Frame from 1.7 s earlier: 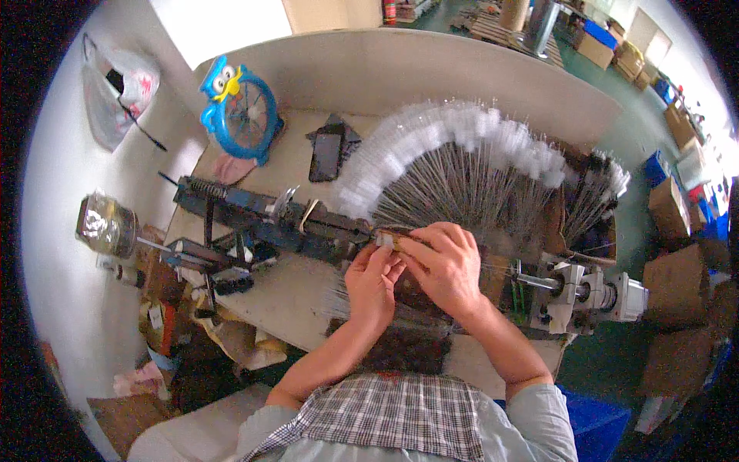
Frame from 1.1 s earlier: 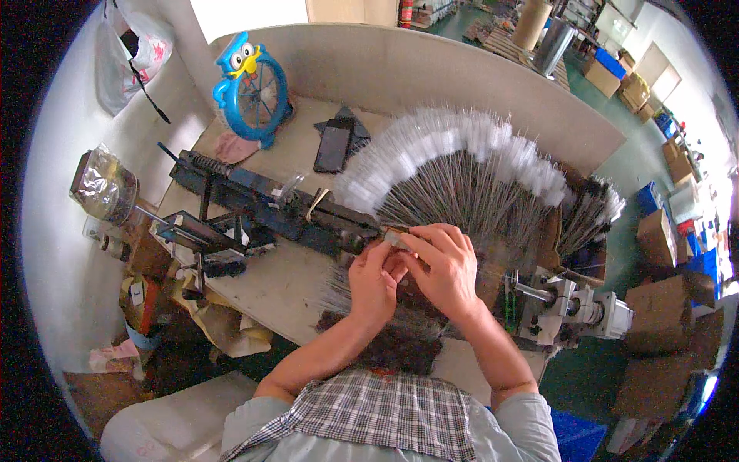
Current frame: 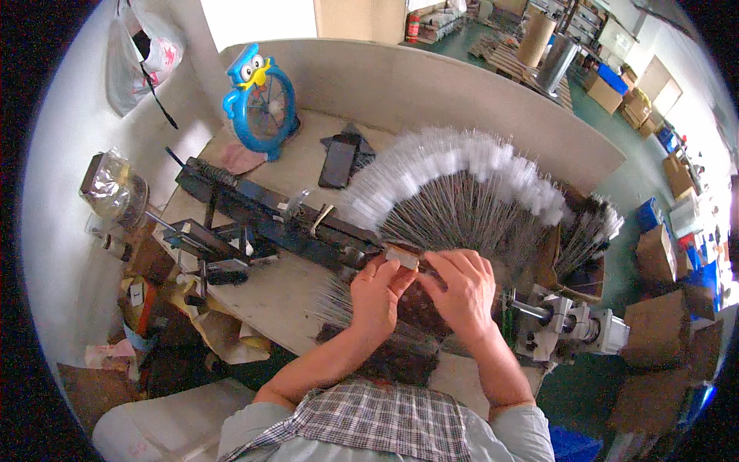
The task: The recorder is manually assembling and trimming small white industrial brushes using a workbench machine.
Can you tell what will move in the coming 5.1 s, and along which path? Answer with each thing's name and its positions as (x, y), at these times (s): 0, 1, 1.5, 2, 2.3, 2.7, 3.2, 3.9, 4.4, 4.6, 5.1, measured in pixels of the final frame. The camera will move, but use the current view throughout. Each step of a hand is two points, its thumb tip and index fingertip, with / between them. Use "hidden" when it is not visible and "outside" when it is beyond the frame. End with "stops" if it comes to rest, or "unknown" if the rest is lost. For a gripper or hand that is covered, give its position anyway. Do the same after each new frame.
white-wrapped clamp lever handle: hidden (379, 292) (379, 292) (378, 284) (343, 263) (350, 282) stops
white-bristled wire brush: (402, 258) (419, 274) (419, 274) (419, 274) (419, 274) (419, 274) (437, 279) (452, 280) hidden hidden hidden
white-bristled wire brush: hidden hidden hidden hidden hidden hidden hidden hidden (467, 259) (436, 262) (408, 255)
left hand: (392, 261)/(396, 255) (219, 289)/(231, 292) (209, 285)/(220, 286) (397, 292)/(391, 285) (329, 242)/(353, 263) (452, 311)/(455, 293) (483, 295)/(495, 285) (411, 307)/(430, 296) (393, 324)/(399, 316) (411, 332)/(415, 322) (402, 314)/(407, 313)
right hand: (426, 275)/(431, 260) (364, 452)/(372, 450) (378, 452)/(401, 438) unknown

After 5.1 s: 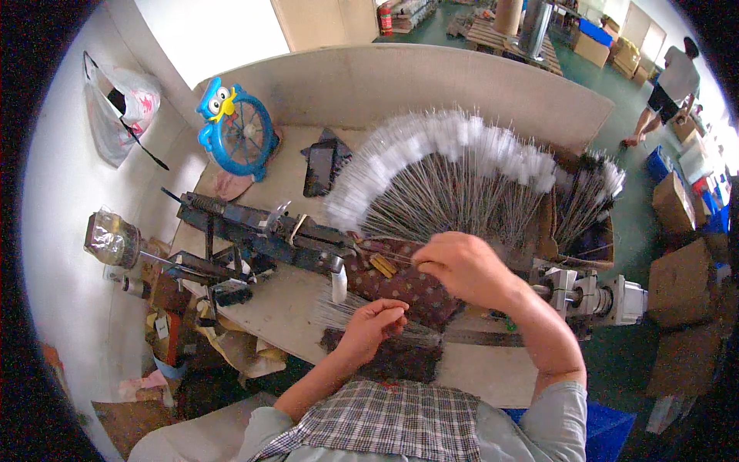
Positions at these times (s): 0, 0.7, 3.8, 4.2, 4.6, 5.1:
white-wrapped clamp lever handle: (338, 284) (369, 288) hidden hidden (338, 293) (338, 293)
small yellow bristle comb tool: (383, 266) hidden hidden hidden (436, 256) (433, 273)
white-bristled wire brush: (381, 251) hidden hidden hidden (399, 245) (407, 255)
left hand: (395, 309)/(402, 307) (368, 283)/(366, 294) (355, 275)/(367, 289) (407, 241)/(414, 247) (398, 252)/(407, 254) (408, 262)/(417, 265)
right hand: (426, 270)/(423, 262) (375, 254)/(379, 253) unknown

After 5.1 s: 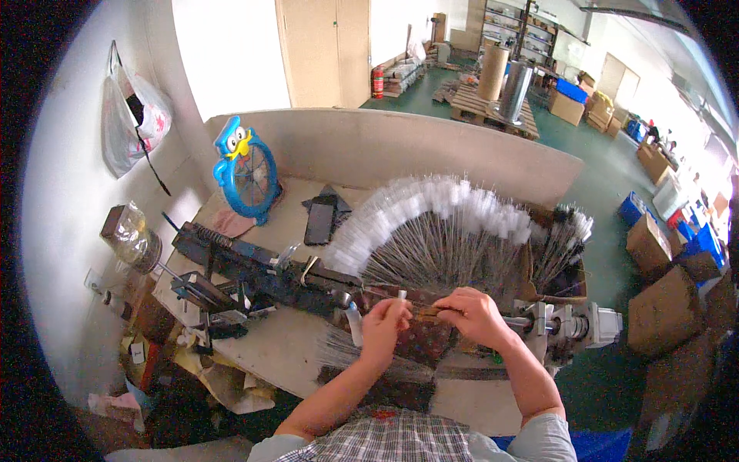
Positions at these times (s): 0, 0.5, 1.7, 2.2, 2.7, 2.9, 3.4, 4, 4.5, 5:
small yellow bristle comb tool: (427, 311) (375, 292) hidden hidden hidden hidden hidden hidden hidden (399, 306)
white-bristled wire brush: (402, 297) (367, 291) (368, 289) (371, 291) (367, 292) (374, 292) (376, 293) (377, 291) (382, 295) (399, 289)
left hand: (403, 303)/(411, 306) (375, 298)/(384, 307) (379, 300)/(381, 298) (369, 299)/(373, 302) (364, 297)/(375, 300) (369, 298)/(376, 299) (378, 300)/(378, 294) (372, 298)/(377, 295) (341, 296)/(375, 294) (259, 336)/(267, 334)
right hand: (442, 311)/(439, 300) (390, 295)/(391, 289) (399, 308)/(394, 293) (393, 309)/(389, 293) (383, 306)/(379, 289) (385, 302)/(385, 280) (393, 307)/(393, 292) (395, 308)/(397, 291) (418, 316)/(417, 310) (423, 355)/(423, 345)

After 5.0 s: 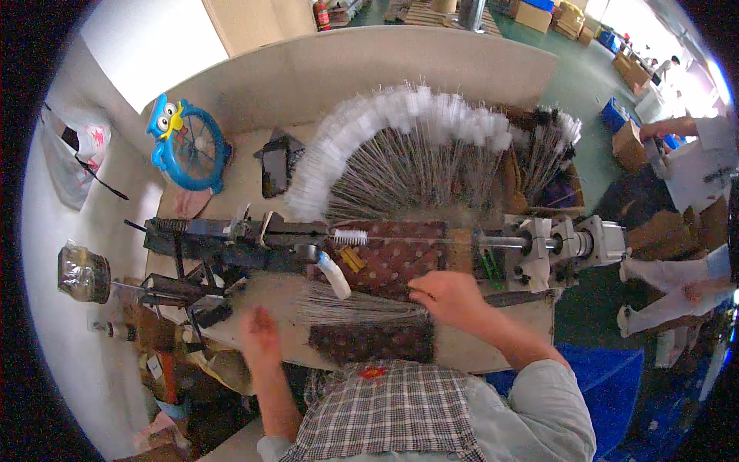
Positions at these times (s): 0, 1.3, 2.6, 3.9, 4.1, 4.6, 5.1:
left hand: (245, 313)/(253, 308) (276, 285)/(302, 295) (351, 300)/(357, 294) (336, 268)/(335, 269) (345, 275)/(344, 268) (294, 271)/(293, 270) (229, 285)/(248, 299)
right hand: (414, 295)/(411, 284) (466, 303)/(459, 287) (353, 253)/(353, 245) (330, 247)/(334, 241) (344, 259)/(346, 249) (350, 276)/(344, 263) (367, 285)/(367, 269)

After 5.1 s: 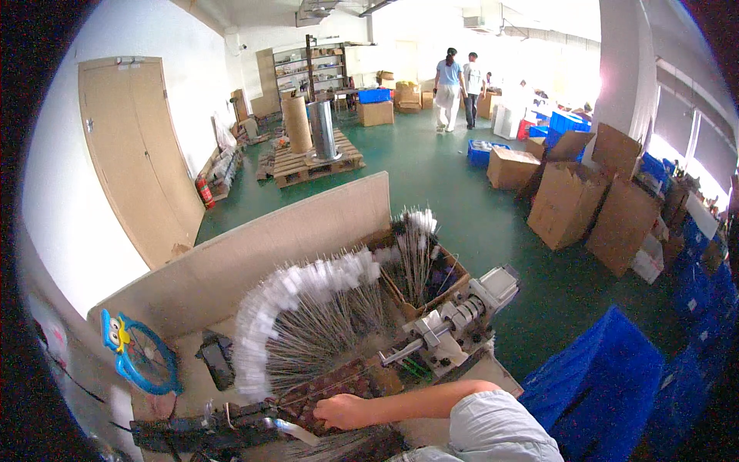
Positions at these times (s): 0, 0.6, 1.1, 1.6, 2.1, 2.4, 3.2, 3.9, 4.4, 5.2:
small yellow bristle comb tool: hidden (306, 423) (311, 392) (321, 399) (305, 399) (296, 399) hidden hidden hidden hidden
white-bristled wire brush: hidden hidden (293, 399) (297, 399) (282, 407) stops
left hand: outside outside (313, 415)/(305, 412) (295, 403)/(301, 405) (290, 408)/(300, 411) (289, 406)/(298, 406) (275, 417)/(290, 406) (293, 408)/(292, 402) stops
right hand: (329, 429)/(322, 417) (325, 429)/(308, 423) (323, 388)/(318, 379) (332, 395)/(326, 387) (293, 401)/(293, 395) (298, 396)/(296, 389) (292, 410)/(286, 396) (305, 407)/(289, 397) stops

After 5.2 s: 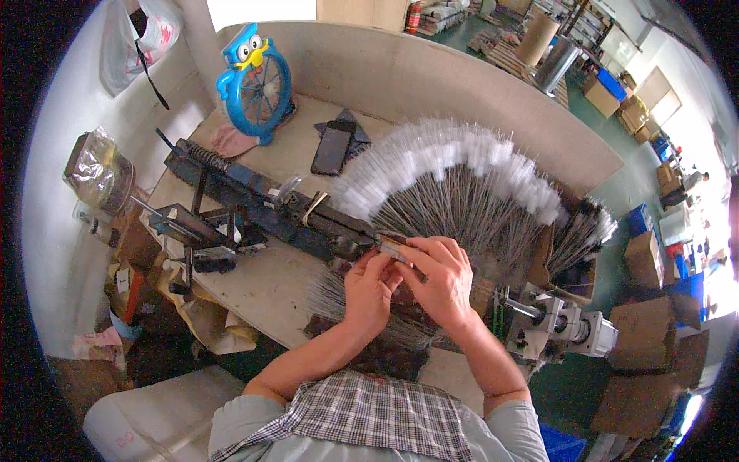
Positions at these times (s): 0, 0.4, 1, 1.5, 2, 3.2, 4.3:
white-bristled wire brush: (393, 249) (392, 248) (399, 255) (409, 254) (409, 254) (408, 272) hidden
thin metal wire stem: hidden hidden hidden hidden hidden (570, 207) (371, 232)
left hand: (385, 256)/(389, 250) (390, 256)/(392, 247) (359, 249)/(389, 248) (246, 275)/(255, 273) (177, 270)/(187, 272) (472, 317)/(472, 317) (320, 260)/(337, 274)
right hand: (406, 267)/(406, 250) (408, 266)/(410, 250) (424, 282)/(427, 271) (439, 332)/(439, 322) (450, 334)/(448, 329) (539, 292)/(541, 282) (379, 250)/(380, 246)

